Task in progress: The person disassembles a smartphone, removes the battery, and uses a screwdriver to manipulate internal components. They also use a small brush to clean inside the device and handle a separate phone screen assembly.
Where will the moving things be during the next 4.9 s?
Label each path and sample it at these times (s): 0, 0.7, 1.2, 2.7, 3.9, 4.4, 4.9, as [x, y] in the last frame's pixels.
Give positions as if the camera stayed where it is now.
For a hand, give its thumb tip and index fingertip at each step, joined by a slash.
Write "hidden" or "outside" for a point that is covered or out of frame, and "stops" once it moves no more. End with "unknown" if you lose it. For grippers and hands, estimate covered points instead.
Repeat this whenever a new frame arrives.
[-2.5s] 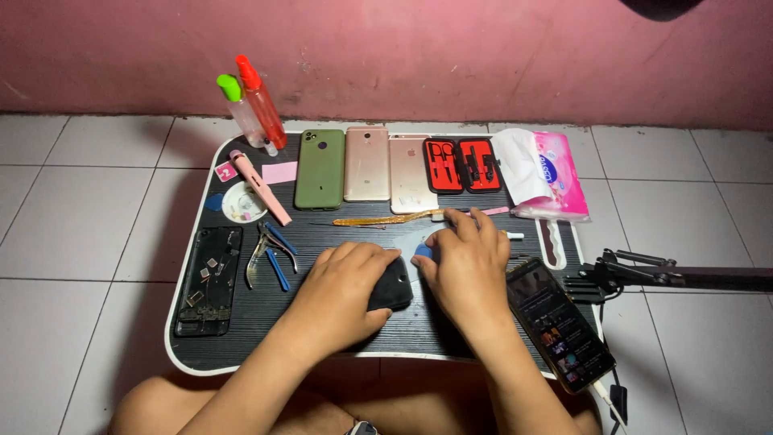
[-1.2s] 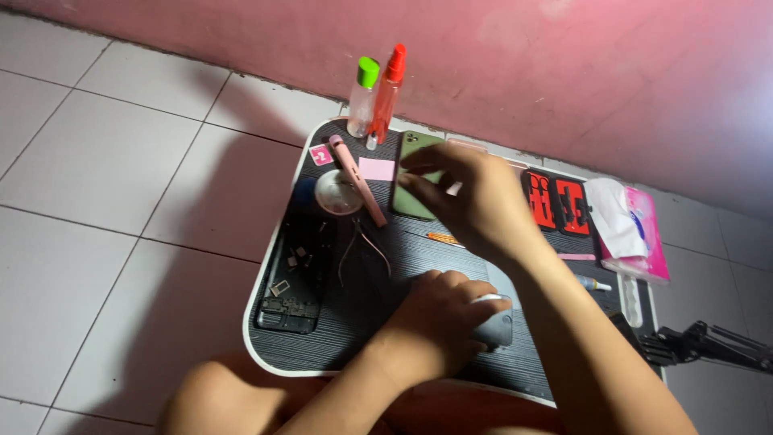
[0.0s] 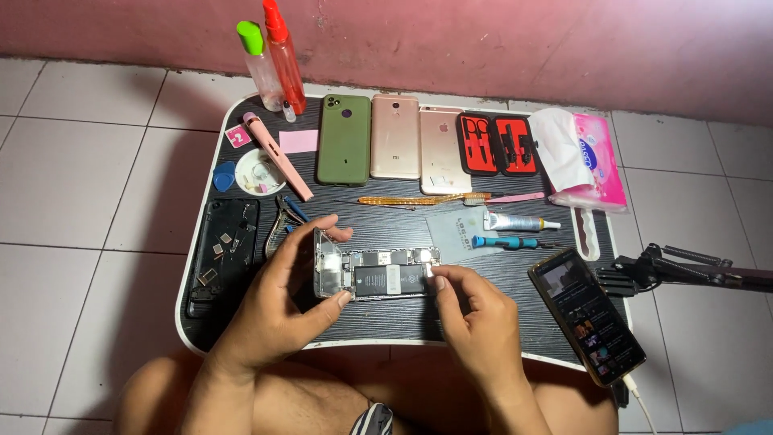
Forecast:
black smartphone with hinged-open screen: [374, 271] [368, 273] [370, 274] [378, 273] [389, 276] stops
blue precision screwdriver: [507, 242] [507, 242] [507, 242] [463, 246] [595, 192] [582, 221] [575, 222]
small translucent plastic bag: [457, 234] [457, 234] [457, 234] [457, 234] [576, 211] [579, 228] [580, 229]
left hand: [346, 297]/[333, 220] [339, 307]/[342, 238] [344, 299]/[343, 235] [353, 299]/[333, 209] [362, 303]/[345, 211] stops
right hand: [442, 284]/[434, 274] [438, 279]/[437, 274] [442, 279]/[440, 273] [470, 254]/[475, 247] [600, 213]/[613, 207] [618, 235]/[613, 236] [583, 242]/[596, 245]

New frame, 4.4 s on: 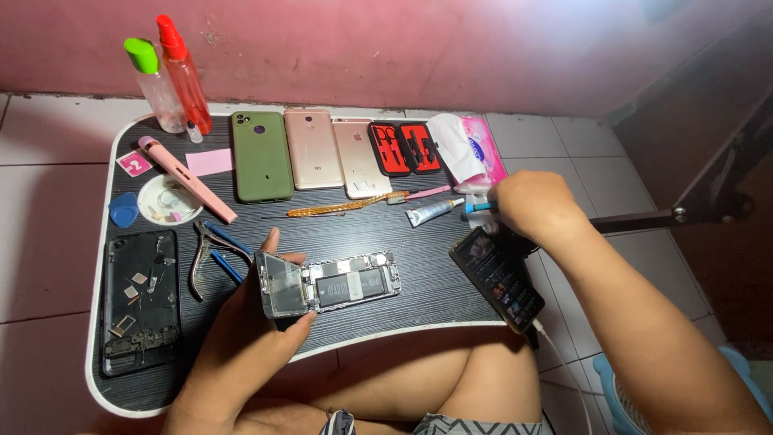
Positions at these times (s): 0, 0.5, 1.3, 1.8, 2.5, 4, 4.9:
black smartphone with hinged-open screen: [331, 284] [330, 283] [348, 266] [337, 265] stops
blue precision screwdriver: [482, 207] [477, 208] [390, 213] [383, 212] [380, 215] [364, 231] [372, 226]
left hand: [309, 317]/[273, 230] [311, 315]/[274, 230] [339, 302]/[310, 219] [335, 299]/[305, 222] [334, 300]/[305, 220] [332, 296]/[331, 253] [339, 302]/[322, 236]
right hand: [509, 214]/[506, 215] [486, 224]/[495, 225] [368, 242]/[424, 175] [362, 243]/[398, 198] [359, 241]/[395, 204] [377, 241]/[371, 226] [384, 239]/[389, 218]

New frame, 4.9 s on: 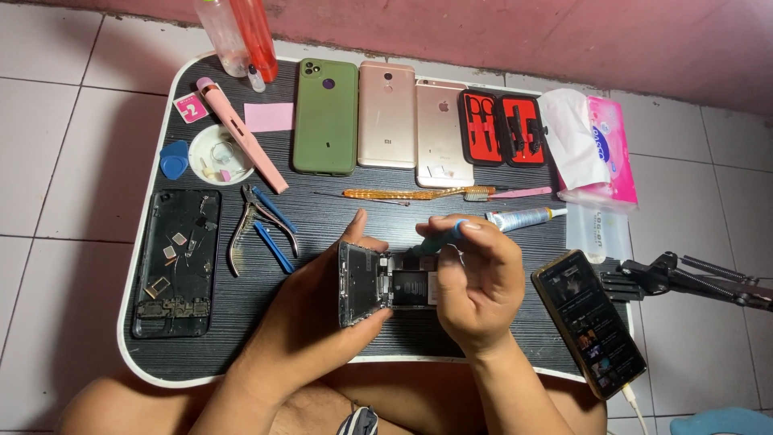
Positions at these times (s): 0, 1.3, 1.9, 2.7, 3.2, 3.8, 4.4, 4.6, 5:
black smartphone with hinged-open screen: [389, 282] [443, 280] [463, 284] [463, 284] [463, 284] [463, 284] [443, 280] stops
blue precision screwdriver: [440, 239] [572, 223] [557, 224] [564, 226] [564, 227] [580, 257] [492, 285] [476, 291] [495, 305]
left hand: [380, 315]/[375, 233] [443, 323]/[433, 246] [480, 224]/[472, 202] [435, 153]/[435, 154] [423, 153]/[425, 159] [438, 260]/[426, 221] [419, 316]/[438, 252] [423, 314]/[441, 251] [422, 317]/[429, 242]
right hand: [452, 254]/[465, 232] [595, 220]/[630, 236] [582, 221]/[621, 236] [583, 223]/[625, 236] [582, 224]/[625, 237] [591, 251]/[644, 274] [501, 265]/[527, 237] [487, 269]/[510, 240] [504, 287]/[535, 252]

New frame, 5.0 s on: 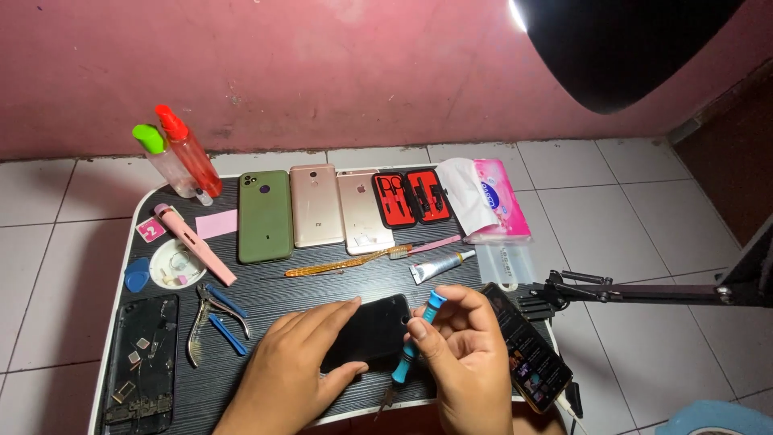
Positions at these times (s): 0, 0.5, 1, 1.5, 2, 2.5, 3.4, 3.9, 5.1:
black smartphone with hinged-open screen: [366, 332] [352, 337] [347, 338] [327, 343] [328, 341] [328, 340] [319, 344] [324, 343] [325, 340]
blue precision screwdriver: [413, 342] [400, 309] [403, 310] [367, 316] [366, 308] [362, 309] [341, 325] [346, 315] [353, 308]
left hand: [366, 368]/[358, 301] [322, 374]/[316, 298] [318, 375]/[316, 308] [323, 376]/[318, 311] [326, 369]/[321, 313] [324, 371]/[321, 312] [329, 374]/[317, 313] [333, 374]/[317, 304] [331, 365]/[321, 311]
right hand: [416, 326]/[438, 292] [411, 309]/[438, 293] [423, 303]/[439, 291] [360, 334]/[386, 312] [358, 324]/[385, 302] [354, 325]/[375, 305] [339, 335]/[343, 326] [363, 327]/[348, 312] [368, 320]/[362, 306]

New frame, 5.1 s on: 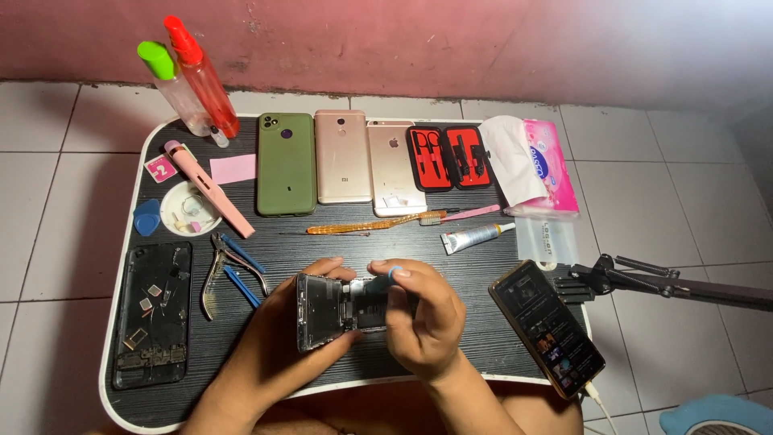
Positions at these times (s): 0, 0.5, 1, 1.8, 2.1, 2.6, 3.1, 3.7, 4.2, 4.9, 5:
black smartphone with hinged-open screen: [349, 308] [365, 301] [363, 303] [367, 300] [373, 298] [398, 301] [417, 296] [423, 295] stops
blue precision screwdriver: [385, 279] [413, 282] [406, 286] [413, 272] [417, 270] [478, 258] [537, 257] [530, 250] [528, 249] [507, 260] [508, 260]
left hand: [354, 335]/[346, 276] [373, 329]/[363, 270] [371, 329]/[365, 280] [375, 335]/[355, 257] [375, 334]/[357, 254] [385, 333]/[365, 255] [431, 337]/[415, 263] [437, 274]/[428, 244] [418, 244]/[415, 246] [393, 168]/[395, 180] [395, 170]/[396, 179]
right hand: [399, 292]/[397, 278] [410, 293]/[431, 282] [400, 298]/[424, 287] [401, 289]/[432, 266] [410, 287]/[444, 263] [474, 267]/[529, 256] [538, 265]/[591, 263] [534, 258]/[580, 250] [525, 258]/[575, 250] [500, 266]/[560, 260] [499, 267]/[558, 261]

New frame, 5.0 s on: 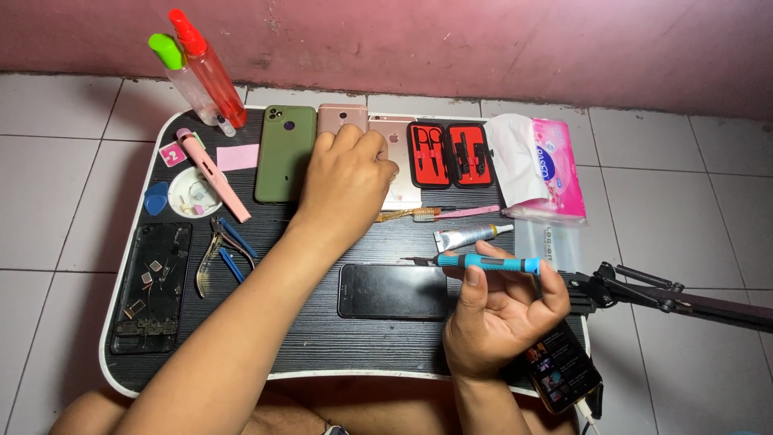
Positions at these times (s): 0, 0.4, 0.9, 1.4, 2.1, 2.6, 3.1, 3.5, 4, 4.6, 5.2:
black smartphone with hinged-open screen: [393, 291] [393, 291] [391, 288] [389, 290] [363, 291] [366, 293] [344, 293] [338, 294] [358, 299] [344, 298] [354, 298]
blue precision screwdriver: [483, 262] [461, 267] [428, 289] [428, 299] [432, 265] [452, 255] [403, 247] [375, 254] [377, 280] stops
pink tweezers: [469, 211] [469, 211] [469, 211] [469, 211] [469, 211] [469, 211] [469, 211] [469, 211] [452, 214] [411, 256] [358, 310]
left hand: [386, 167]/[387, 175] [395, 289]/[371, 268] [384, 321]/[385, 267] [385, 327]/[388, 265] [339, 319]/[345, 251] [352, 328]/[339, 249] [344, 329]/[334, 249] [340, 330]/[329, 246] stops
right hand: [475, 269]/[538, 267] [459, 277]/[513, 251] [429, 293]/[468, 258] [438, 299]/[488, 259] [454, 286]/[510, 259] [462, 277]/[469, 251] [421, 268]/[426, 254] [412, 269]/[413, 256] [466, 216]/[459, 213] [412, 280]/[407, 259] [365, 326]/[367, 312]

